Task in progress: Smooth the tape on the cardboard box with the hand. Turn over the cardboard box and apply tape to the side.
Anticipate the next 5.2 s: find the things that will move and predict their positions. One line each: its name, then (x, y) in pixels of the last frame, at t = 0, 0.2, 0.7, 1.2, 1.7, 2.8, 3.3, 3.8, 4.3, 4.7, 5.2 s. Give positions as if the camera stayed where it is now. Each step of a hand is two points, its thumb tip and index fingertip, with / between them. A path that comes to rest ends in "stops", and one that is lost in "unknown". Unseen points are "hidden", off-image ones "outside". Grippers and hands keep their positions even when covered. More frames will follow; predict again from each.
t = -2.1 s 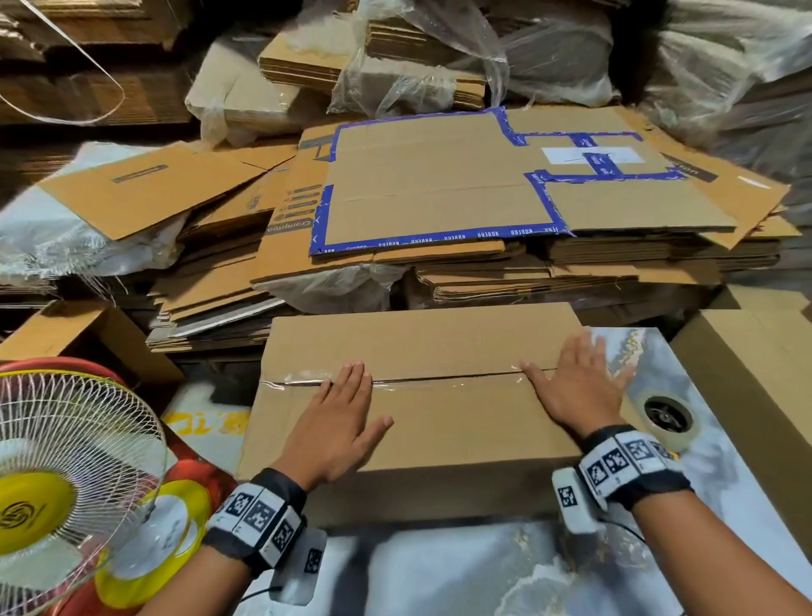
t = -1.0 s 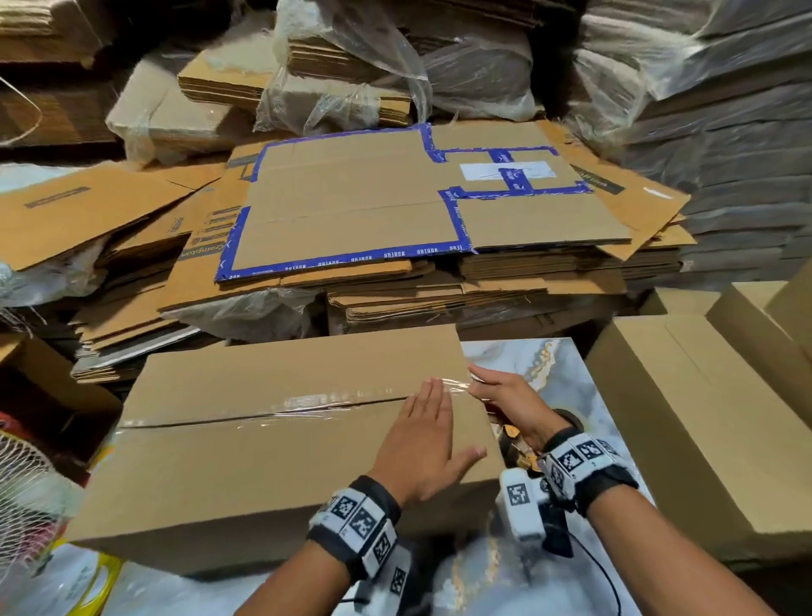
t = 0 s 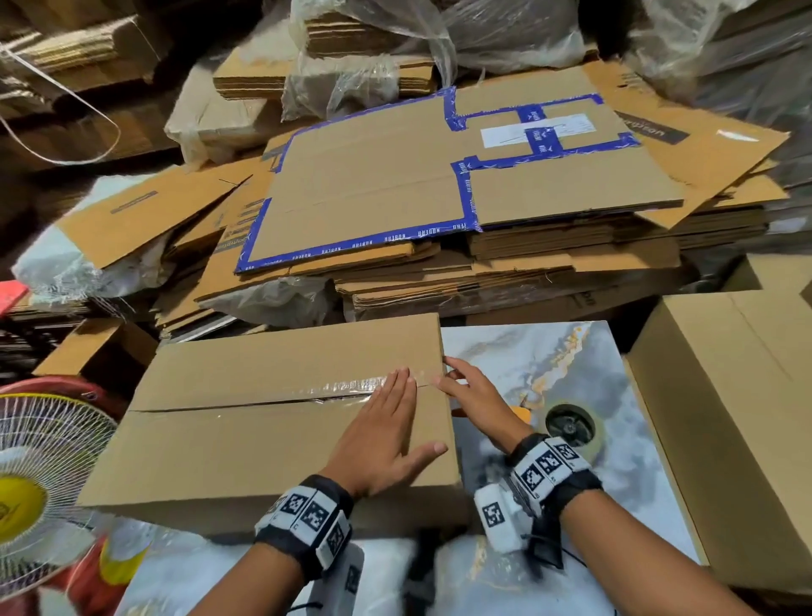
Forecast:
long brown cardboard box: (279, 422) (279, 422) (279, 422) (279, 422) (279, 422) (279, 422) (268, 438) (271, 454) (283, 453) (276, 449) (264, 451)
left hand: (443, 443)/(414, 376) (449, 416)/(420, 365) (445, 409)/(431, 363) (397, 399)/(388, 368) (153, 422)/(116, 397) (114, 443)/(155, 427) (154, 424)/(144, 416) (143, 476)/(159, 483) (174, 548)/(176, 509) (174, 555)/(178, 522) (369, 494)/(347, 447)
right hand: (430, 370)/(435, 360) (470, 382)/(449, 376) (471, 381)/(454, 382) (451, 382)/(460, 356) (218, 454)/(233, 415) (146, 474)/(180, 432) (205, 509)/(208, 490) (309, 487)/(355, 451) (336, 502)/(378, 453) (338, 486)/(362, 438) (477, 483)/(486, 466)

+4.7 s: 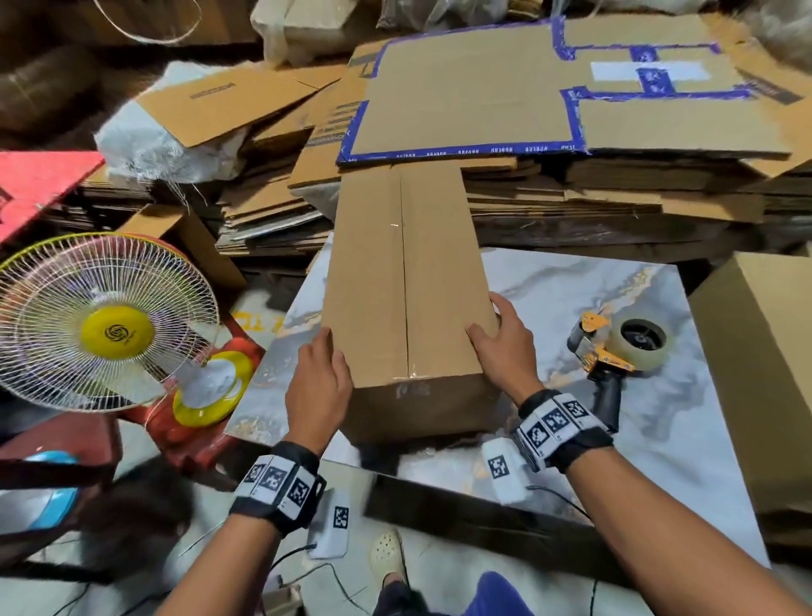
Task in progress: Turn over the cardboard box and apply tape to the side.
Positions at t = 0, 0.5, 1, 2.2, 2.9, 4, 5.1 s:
orange and black tape dispenser with clear tape roll: (615, 356) (616, 347) (602, 362) (446, 299) (410, 301) (382, 320) (397, 330)
left hand: (335, 351)/(329, 333) (501, 330)/(476, 298) (501, 335)/(473, 300) (357, 325)/(367, 326) (318, 371)/(326, 341) (254, 358)/(260, 347) (284, 359)/(281, 399)
right hand: (471, 324)/(489, 294) (571, 352)/(577, 344) (572, 380)/(572, 393) (443, 368)/(462, 395) (399, 369)/(407, 386) (374, 380)/(410, 386) (402, 374)/(427, 370)

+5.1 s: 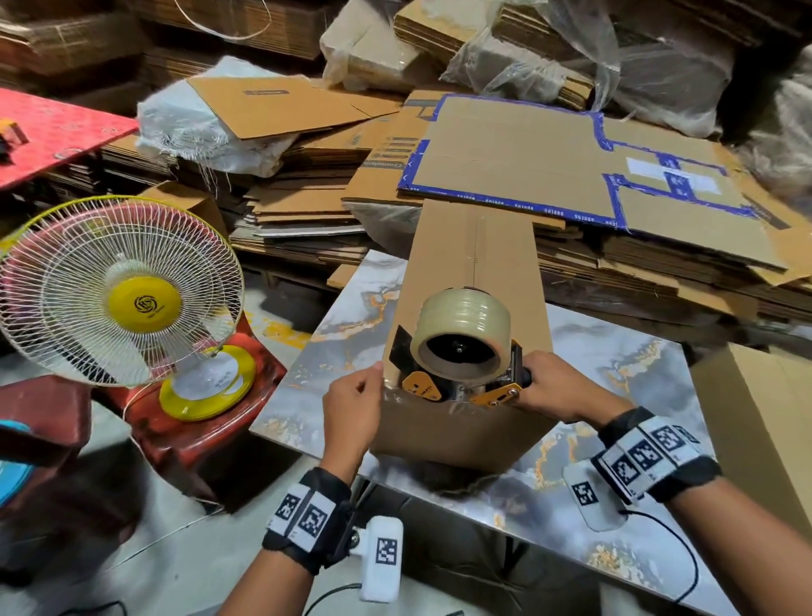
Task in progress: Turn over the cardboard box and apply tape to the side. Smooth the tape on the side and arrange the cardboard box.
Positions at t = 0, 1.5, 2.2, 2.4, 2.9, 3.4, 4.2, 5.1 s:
orange and black tape dispenser with clear tape roll: (461, 356) (534, 368) (591, 385) (590, 385) (625, 413) (608, 410) (618, 437) (641, 440)
left hand: (376, 363)/(371, 402) (407, 364)/(401, 375) (466, 406)/(452, 375) (503, 449)/(516, 387) (520, 431)/(515, 377) (522, 426)/(517, 373) (565, 442)/(520, 371) (573, 452)/(519, 390)
right hand: (492, 398)/(528, 397) (577, 404)/(600, 407) (639, 422)/(662, 428) (638, 426)/(661, 429) (679, 448)/(712, 448) (645, 453)/(660, 453) (600, 451)/(602, 475) (627, 366)/(594, 364)

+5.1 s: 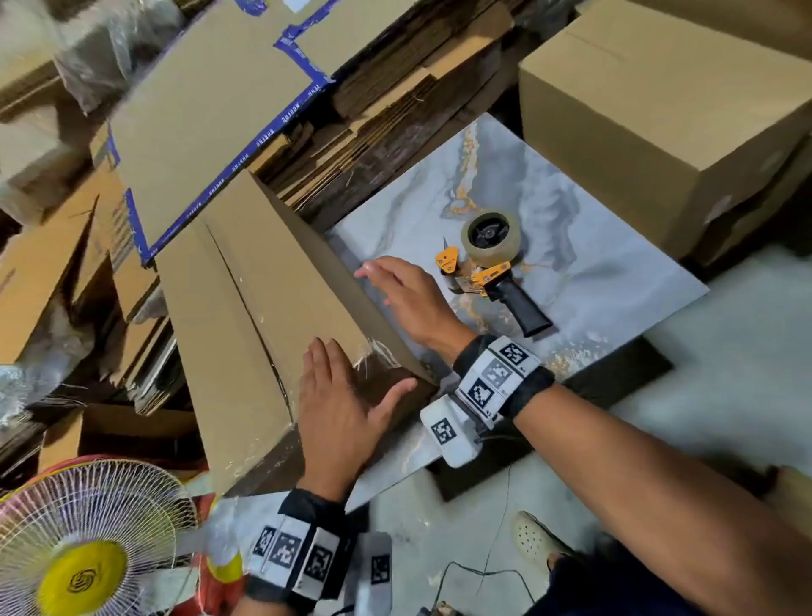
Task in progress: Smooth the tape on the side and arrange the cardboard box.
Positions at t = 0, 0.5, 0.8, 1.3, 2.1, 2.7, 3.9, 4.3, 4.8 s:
left hand: (405, 376)/(341, 359) (330, 344)/(306, 309) (333, 343)/(309, 307) (332, 344)/(310, 308) (331, 344)/(309, 308) (300, 356)/(301, 325) (304, 382)/(290, 347) (305, 382)/(290, 347) (298, 380)/(286, 354)
right hand: (365, 264)/(356, 282) (341, 292)/(333, 282) (350, 278)/(349, 275) (358, 298)/(359, 286) (361, 308)/(361, 299) (364, 339)/(344, 335) (373, 364)/(349, 336) (371, 361)/(349, 336) (367, 368)/(354, 336)

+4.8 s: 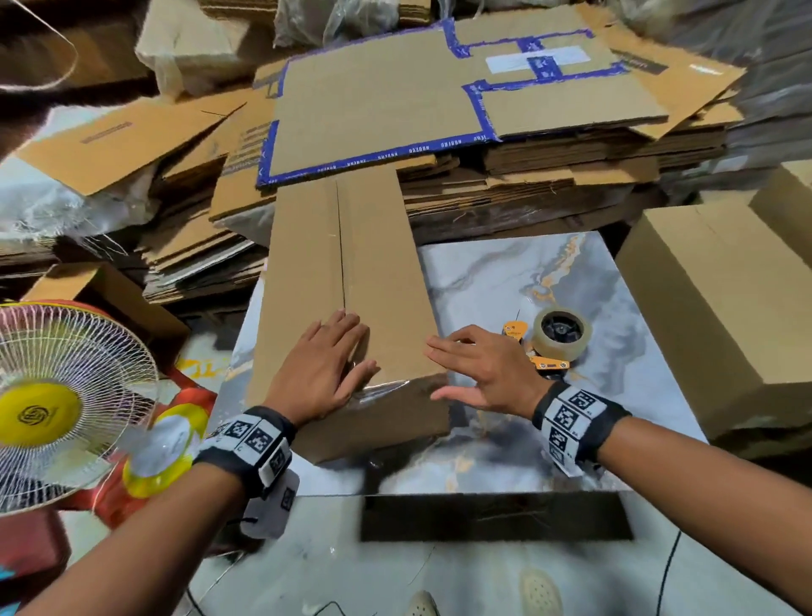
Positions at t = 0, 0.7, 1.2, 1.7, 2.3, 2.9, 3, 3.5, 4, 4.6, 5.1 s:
left hand: (373, 358)/(360, 330) (360, 352)/(337, 327) (355, 353)/(331, 330) (349, 349)/(333, 327) (333, 340)/(330, 328) (327, 396)/(317, 349) (329, 400)/(315, 348) (300, 365)/(308, 338) (231, 415)/(248, 401) (310, 419)/(275, 416) (212, 384)/(192, 376)
right hand: (430, 382)/(431, 349) (406, 377)/(418, 347) (396, 383)/(414, 352) (399, 399)/(411, 348) (369, 392)/(384, 357) (352, 403)/(379, 351) (341, 394)/(374, 348) (343, 406)/(365, 344) (328, 414)/(320, 362) (304, 388)/(310, 362) (313, 354)/(317, 354)

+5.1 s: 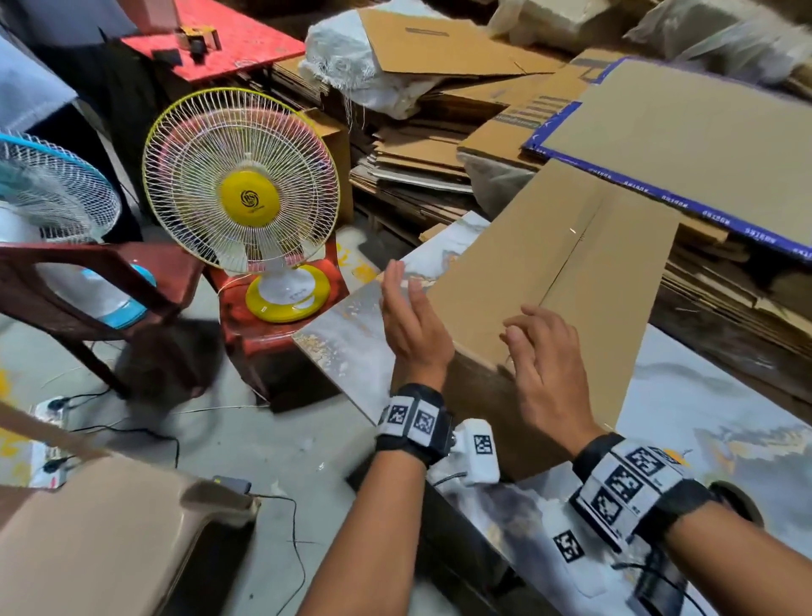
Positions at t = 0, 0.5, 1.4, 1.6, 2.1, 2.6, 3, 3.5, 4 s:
left hand: (413, 279)/(394, 259) (483, 389)/(438, 344) (448, 342)/(432, 310) (433, 361)/(439, 300) (464, 358)/(467, 296) (467, 354)/(476, 291) (479, 364)/(499, 305) (475, 362)/(500, 307) (423, 305)/(413, 296)
right hand: (517, 327)/(504, 326) (533, 322)/(512, 318) (482, 350)/(490, 323) (467, 355)/(485, 313) (469, 359)/(501, 310) (523, 390)/(556, 350) (559, 414)/(563, 372) (543, 401)/(545, 358) (626, 405)/(632, 392)

